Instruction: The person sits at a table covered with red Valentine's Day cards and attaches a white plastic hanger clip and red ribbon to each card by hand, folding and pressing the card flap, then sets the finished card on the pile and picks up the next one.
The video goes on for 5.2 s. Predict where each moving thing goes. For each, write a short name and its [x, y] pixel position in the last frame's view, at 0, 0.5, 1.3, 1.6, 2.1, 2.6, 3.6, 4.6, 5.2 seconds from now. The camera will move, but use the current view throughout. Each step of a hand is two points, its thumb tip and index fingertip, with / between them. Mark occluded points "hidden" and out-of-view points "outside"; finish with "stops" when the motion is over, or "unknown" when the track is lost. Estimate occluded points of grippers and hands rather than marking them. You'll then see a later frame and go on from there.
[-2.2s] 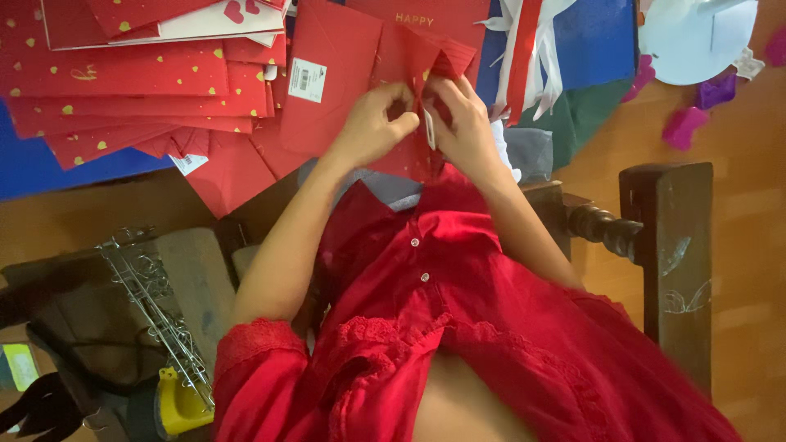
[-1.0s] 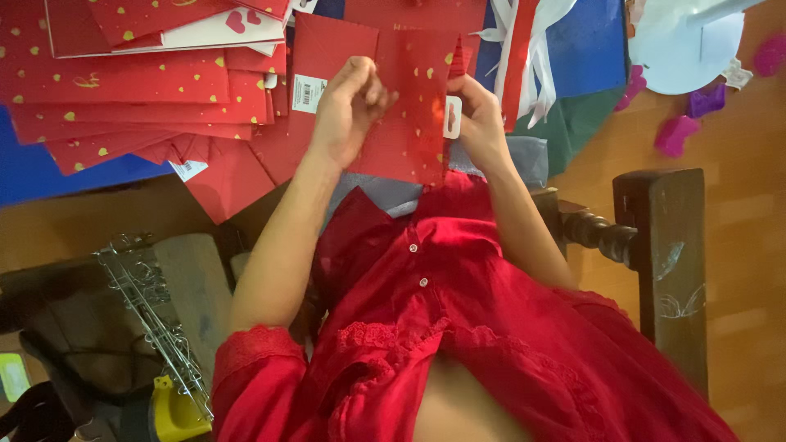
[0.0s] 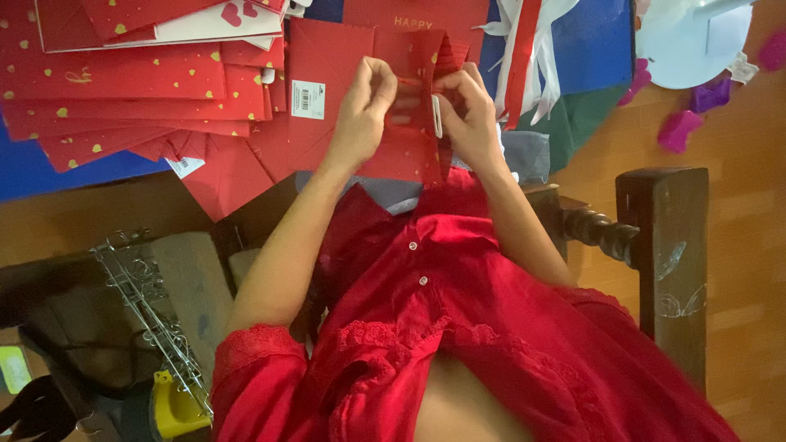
red ribbon handle: [403, 104] [403, 105] [379, 94] [419, 88] hidden hidden hidden [311, 74] [455, 114]
left hand: [399, 66]/[397, 75] [396, 67]/[394, 67] [377, 63]/[383, 57] [425, 96]/[422, 71] [411, 107]/[400, 100] [422, 95]/[417, 88] [422, 95]/[417, 88] [427, 119]/[410, 109] [429, 121]/[412, 115]
right hand: [435, 99]/[439, 92] [433, 102]/[442, 94] [430, 96]/[434, 92] [430, 101]/[437, 89] [441, 94]/[440, 81] [436, 91]/[440, 87] [435, 89]/[433, 85] [431, 142]/[433, 123] [512, 95]/[514, 95]

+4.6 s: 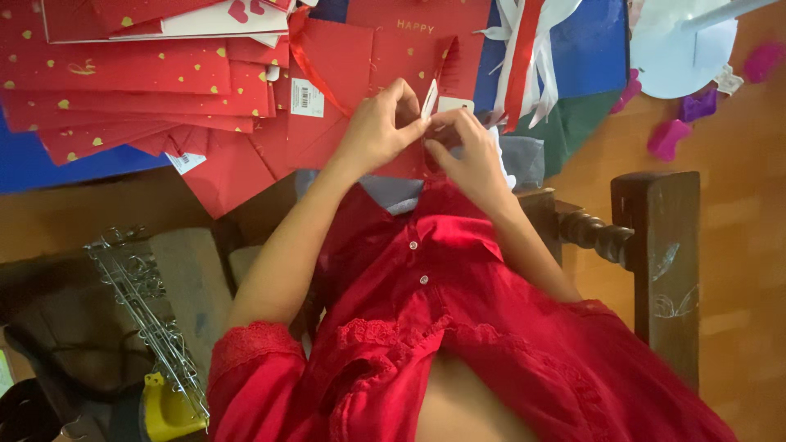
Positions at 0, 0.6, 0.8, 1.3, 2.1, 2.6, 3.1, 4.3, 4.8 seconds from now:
red gift bag with white hang tabs: [371, 101] [372, 100] [370, 99] [370, 100] [370, 100] [370, 99] [370, 99] [370, 95] [446, 77]
red gift bag with gold HAPPY lettering: [415, 23] [415, 23] [415, 23] [415, 23] [415, 23] [415, 23] [415, 23] [415, 23] [413, 45]
red ribbon handle: [313, 74] [455, 117] [443, 123] [448, 120] [476, 107] [487, 89] [496, 103] [497, 65] hidden
left hand: [428, 121]/[410, 111] [429, 122]/[413, 117] [427, 123]/[410, 115] [425, 124]/[410, 115] [423, 126]/[409, 112] [421, 125]/[408, 110] [422, 124]/[408, 111] [415, 99]/[396, 71] [453, 143]/[448, 130]
right hand: [431, 144]/[434, 125] [511, 99]/[513, 99] [453, 125]/[452, 114] [465, 115]/[464, 110] [483, 105]/[488, 99] [438, 130]/[441, 125] [426, 138]/[430, 123] [520, 2]/[518, 13] [538, 84]/[548, 74]

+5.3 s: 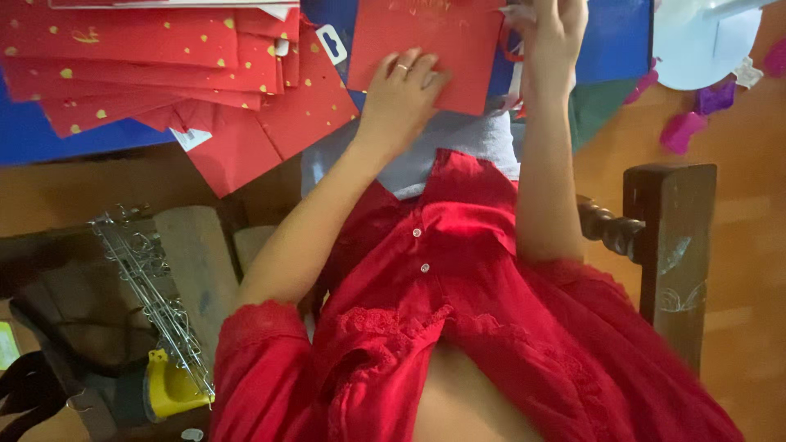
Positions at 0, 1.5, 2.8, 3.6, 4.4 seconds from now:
red Valentine's Day gift bag with gold hearts: hidden [351, 85] [368, 102] stops
red ribbon handle: hidden hidden [419, 102] [413, 108] [405, 121]
left hand: [440, 105]/[450, 64] [432, 79]/[419, 75] [409, 118]/[395, 118] [410, 81]/[412, 81] [423, 96]/[417, 86]
right hand: outside [447, 94]/[440, 59] [428, 97]/[430, 85] [439, 80]/[432, 85] [436, 78]/[428, 79]

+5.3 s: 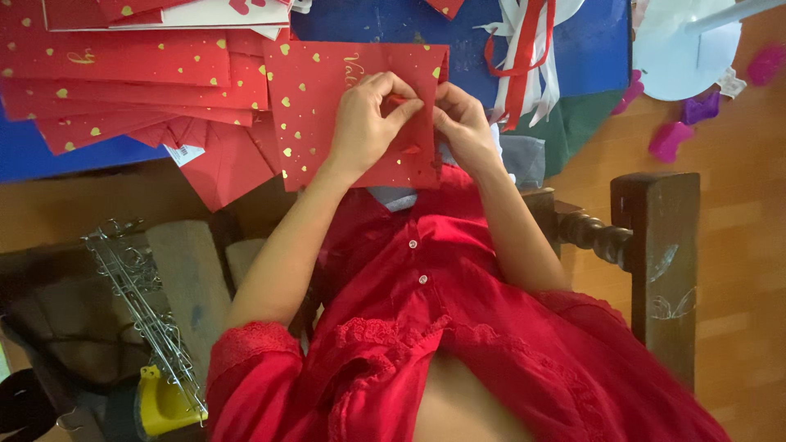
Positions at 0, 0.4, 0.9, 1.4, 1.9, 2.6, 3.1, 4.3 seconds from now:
red ribbon handle: [399, 103] [402, 86] [412, 104] [413, 102] [395, 82] [367, 52] stops
left hand: [418, 100]/[407, 94] [417, 90]/[405, 77] [420, 106]/[409, 100] [413, 99]/[399, 95] [412, 92]/[408, 75] [417, 116]/[409, 108] [441, 129]/[399, 115] [429, 127]/[408, 131]
right hand: [424, 102]/[419, 96] [429, 96]/[423, 86] [426, 97]/[426, 87] [427, 89]/[423, 85] [438, 95]/[437, 101] [444, 104]/[447, 107] [439, 143]/[434, 123] [429, 139]/[432, 127]

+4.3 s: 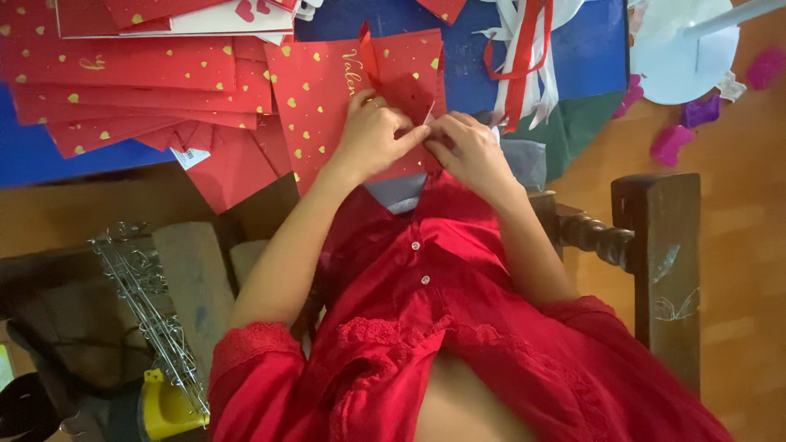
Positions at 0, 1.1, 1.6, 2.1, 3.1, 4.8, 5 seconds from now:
red ribbon handle: [370, 58] [451, 103] [483, 88] [482, 70] [487, 80] [477, 66] [477, 66]
right hand: [430, 142]/[433, 130] [448, 124]/[446, 119] [430, 137]/[431, 121] [452, 124]/[453, 105] [438, 136]/[435, 119] unknown

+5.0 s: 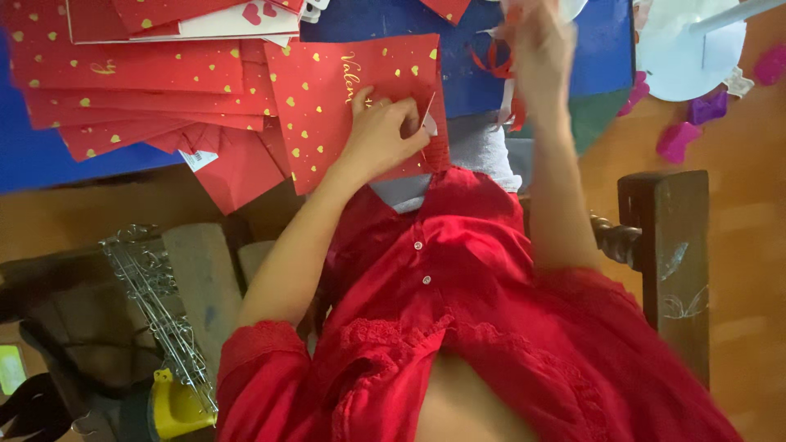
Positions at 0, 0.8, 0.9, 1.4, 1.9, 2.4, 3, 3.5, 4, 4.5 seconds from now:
red Valentine's Day gift bag with gold hearts: [357, 112] [359, 108] [360, 107] [386, 105] [408, 77] [375, 115] [374, 120] [376, 123] [368, 124] [367, 125]
white ribbon handle: hidden hidden hidden hidden [481, 106] [443, 110] [430, 123] [429, 118] [412, 134] [407, 137]
left hand: [428, 132]/[410, 131] [428, 120]/[406, 123] [429, 116]/[407, 119] [430, 102]/[410, 106] [464, 127]/[443, 129] [429, 113]/[418, 112] [427, 113]/[423, 111] [422, 130]/[414, 132] [428, 113]/[423, 116] [424, 120]/[411, 109]
right hand: [515, 3]/outside [436, 135]/[432, 121] [442, 132]/[434, 116] [464, 113]/[460, 106] [499, 69]/[485, 55] [464, 83]/[453, 84] [447, 105]/[441, 91] [443, 103]/[446, 101] [438, 111]/[438, 92] [437, 114]/[436, 99]

